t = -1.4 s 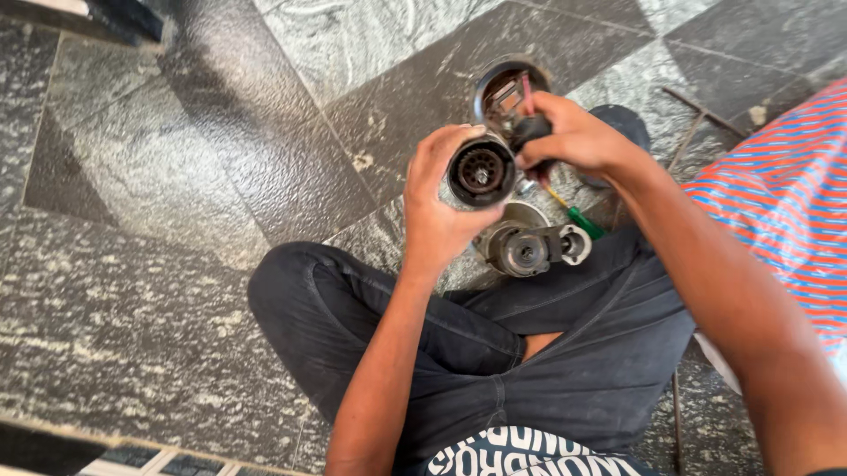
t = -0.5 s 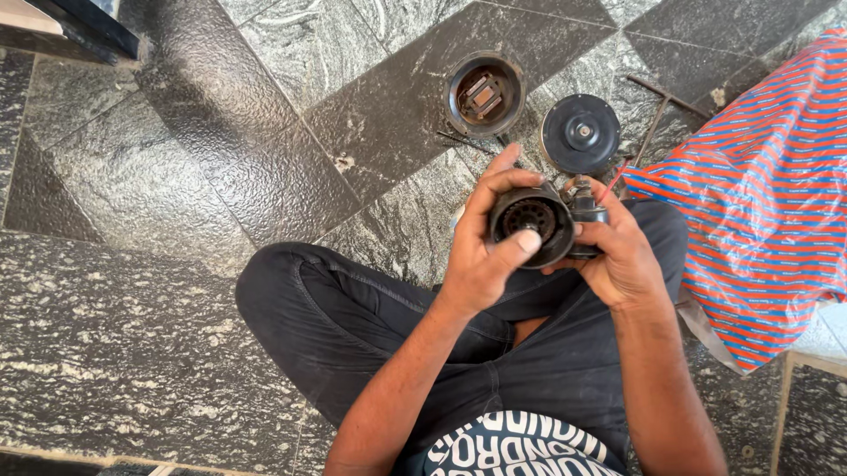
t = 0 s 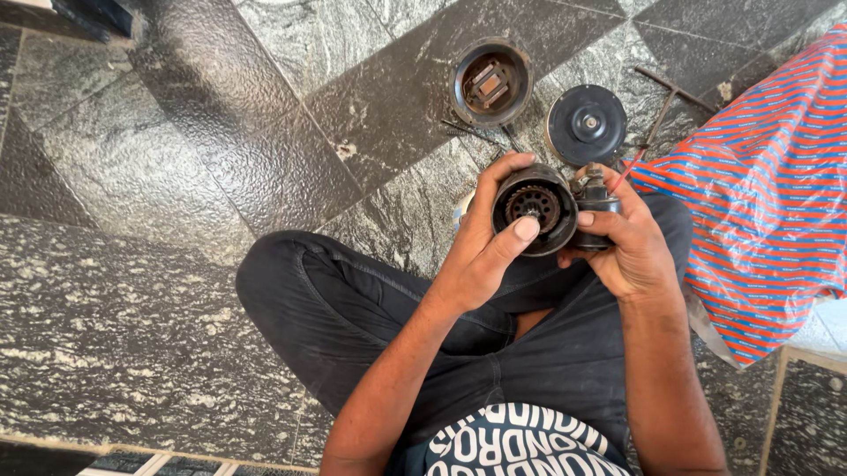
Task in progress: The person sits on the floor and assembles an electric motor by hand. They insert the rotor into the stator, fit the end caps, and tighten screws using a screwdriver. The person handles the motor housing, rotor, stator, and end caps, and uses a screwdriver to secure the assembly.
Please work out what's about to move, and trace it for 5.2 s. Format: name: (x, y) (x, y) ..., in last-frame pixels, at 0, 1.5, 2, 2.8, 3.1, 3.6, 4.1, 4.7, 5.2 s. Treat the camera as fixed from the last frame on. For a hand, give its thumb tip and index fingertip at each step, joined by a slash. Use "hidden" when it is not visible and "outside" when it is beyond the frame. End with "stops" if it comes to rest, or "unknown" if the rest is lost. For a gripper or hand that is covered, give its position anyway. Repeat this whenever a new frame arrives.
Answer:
black cylindrical motor body with silver end cap: (535, 210) (584, 279) (578, 294) (534, 206) (524, 201) (518, 192) (530, 197) (533, 219) (526, 227)
black solenoid with red wire: (596, 212) (637, 295) (636, 293) (608, 195) (598, 176) (591, 169) (597, 186) (596, 201) (592, 205)
left hand: (530, 224)/(525, 159) (532, 284)/(587, 229) (525, 312)/(588, 240) (503, 256)/(508, 162) (513, 216)/(501, 157) (542, 229)/(500, 139) (550, 247)/(519, 154) (544, 258)/(528, 179) (529, 262)/(523, 192)
right hand: (581, 215)/(582, 171) (633, 297)/(619, 253) (626, 295)/(625, 249) (582, 203)/(604, 150) (571, 196)/(597, 134) (560, 196)/(592, 130) (566, 210)/(592, 154) (570, 228)/(588, 176) (562, 233)/(586, 183)

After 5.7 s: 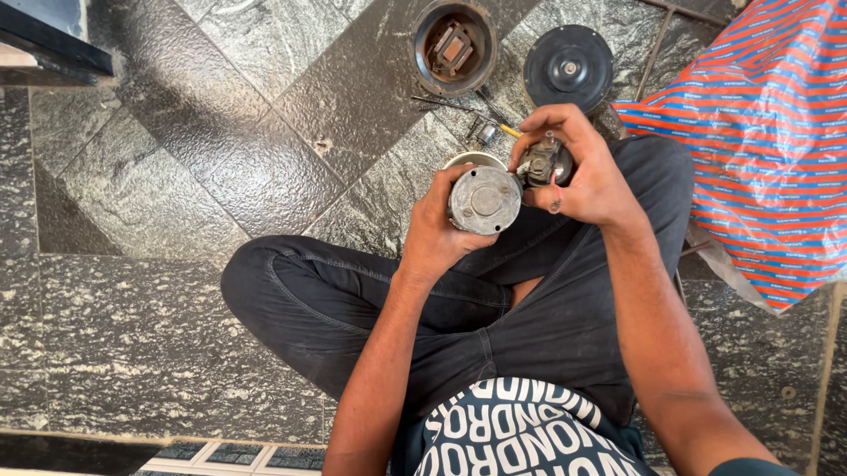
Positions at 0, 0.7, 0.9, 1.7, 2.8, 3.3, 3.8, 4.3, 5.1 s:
black solenoid with red wire: (545, 165) (551, 178) (550, 185) (543, 175) hidden hidden hidden hidden hidden
right hand: (525, 199)/(529, 131) (520, 208)/(536, 160) (531, 213)/(539, 162) (530, 207)/(527, 151) (473, 238)/(456, 166) (494, 238)/(460, 182) (488, 238)/(472, 177) (489, 232)/(468, 172) (492, 237)/(466, 182)

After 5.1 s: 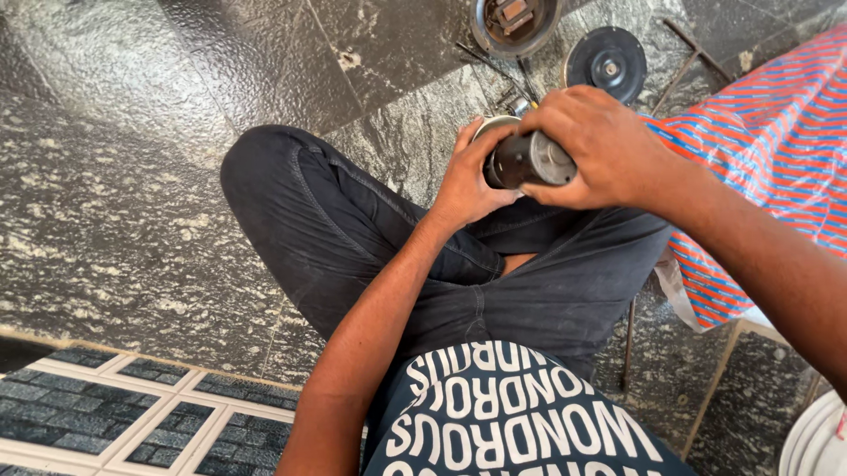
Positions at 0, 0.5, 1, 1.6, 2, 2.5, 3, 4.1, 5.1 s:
black cylindrical motor body with silver end cap: (532, 160) (530, 166) (533, 165) (537, 152) (531, 158) (526, 172) (525, 159) (506, 117) outside
black solenoid with red wire: hidden hidden hidden hidden hidden hidden hidden (572, 98) outside
grey cast metal end housing: hidden hidden hidden hidden hidden hidden hidden (560, 156) (720, 104)
left hand: (519, 194)/(516, 131) (520, 196)/(518, 131) (521, 197)/(516, 128) (526, 193)/(518, 128) (524, 191)/(519, 127) (521, 193)/(518, 132) (528, 187)/(528, 124) (540, 174)/(536, 126) (655, 70)/(670, 14)
right hand: (531, 188)/(528, 125) (529, 193)/(526, 131) (533, 195)/(521, 136) (535, 181)/(533, 124) (530, 181)/(528, 126) (523, 190)/(523, 134) (504, 178)/(517, 109) (547, 177)/(572, 130) (772, 52)/(817, 35)

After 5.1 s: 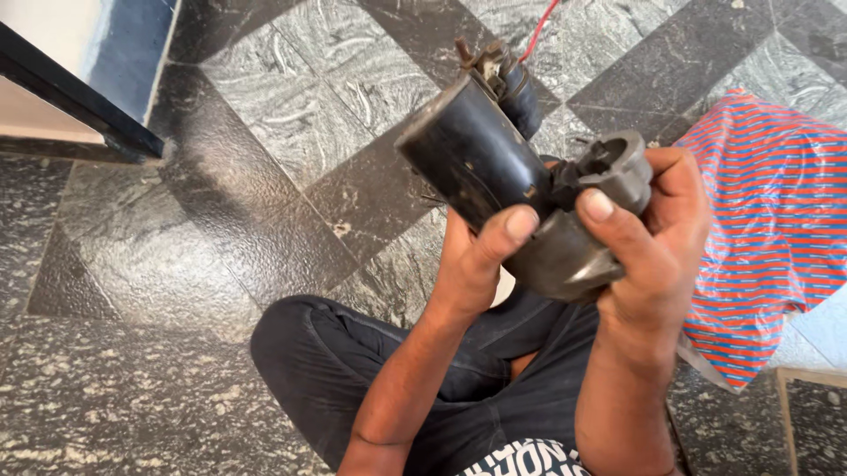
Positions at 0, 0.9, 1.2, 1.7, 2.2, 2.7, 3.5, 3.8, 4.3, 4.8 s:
black cylindrical motor body with silver end cap: (474, 156) (448, 220) (403, 167) (445, 203) (458, 210) (535, 239) (503, 268) (501, 276) stops
black solenoid with red wire: (510, 93) (474, 140) (427, 110) (469, 120) (489, 123) (572, 178) (521, 230) (517, 238) (515, 236) (527, 237)
grey cast metal end housing: (582, 227) (580, 268) (510, 206) (570, 253) (585, 255) (594, 247) (533, 266) (530, 271) stops
left hand: (524, 223)/(535, 177) (521, 292)/(523, 227) (449, 207)/(469, 214) (503, 283)/(510, 206) (518, 302)/(518, 214) (547, 300)/(533, 219) (509, 302)/(498, 252) (505, 306)/(497, 257) (504, 308)/(491, 251) (504, 309)/(492, 250)
right hand: (592, 195)/(622, 175) (624, 277)/(670, 207) (559, 290)/(581, 242) (567, 317)/(570, 280) (562, 318)/(549, 291) (577, 276)/(579, 220) (519, 288)/(524, 253) (515, 290)/(517, 256) (553, 249)/(532, 218) (529, 263)/(512, 221)

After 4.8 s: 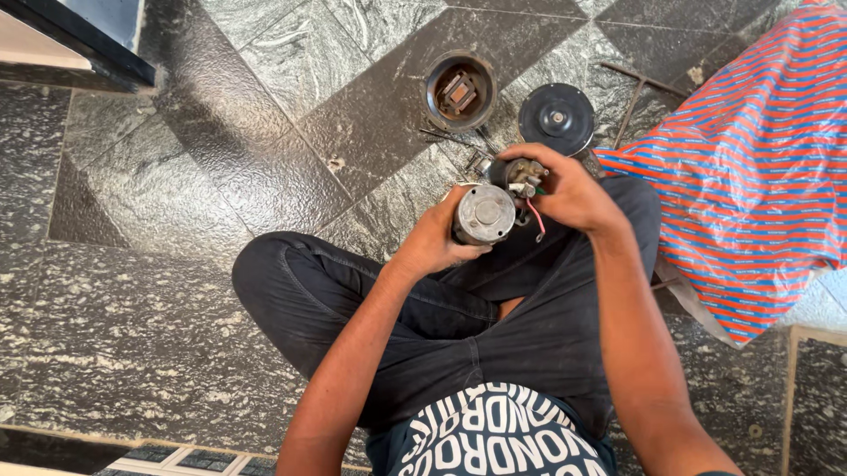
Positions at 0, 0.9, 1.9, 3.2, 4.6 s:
black solenoid with red wire: (517, 176) (533, 201) stops
long thin bolt: (449, 138) (449, 138) (461, 143) (574, 226) (512, 236)
right hand: (517, 204)/(502, 157) (521, 231)/(528, 179) (491, 158)/(503, 159) (633, 226)/(638, 218) (509, 251)/(509, 223)

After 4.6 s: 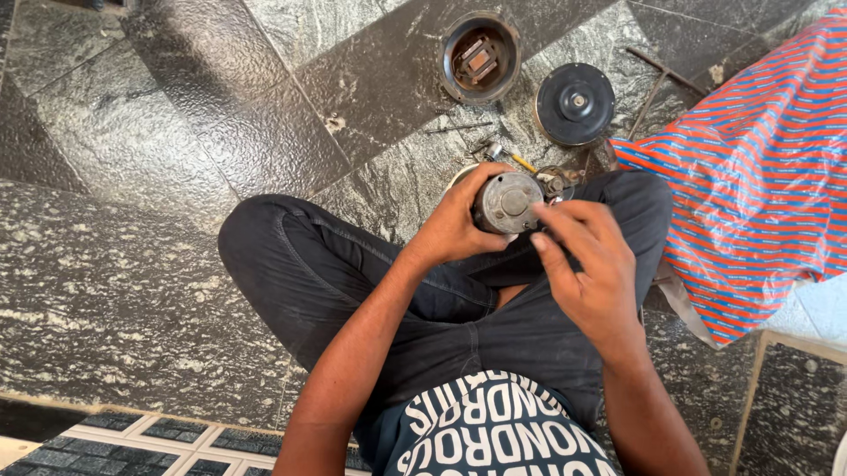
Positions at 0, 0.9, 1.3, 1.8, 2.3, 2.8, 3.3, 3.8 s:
right hand: (533, 240)/(538, 211) (522, 235)/(534, 214) (522, 231)/(534, 211) (522, 235)/(530, 219) (515, 229)/(536, 221) (532, 234)/(528, 219) (521, 236)/(531, 214) (519, 230)/(532, 218)

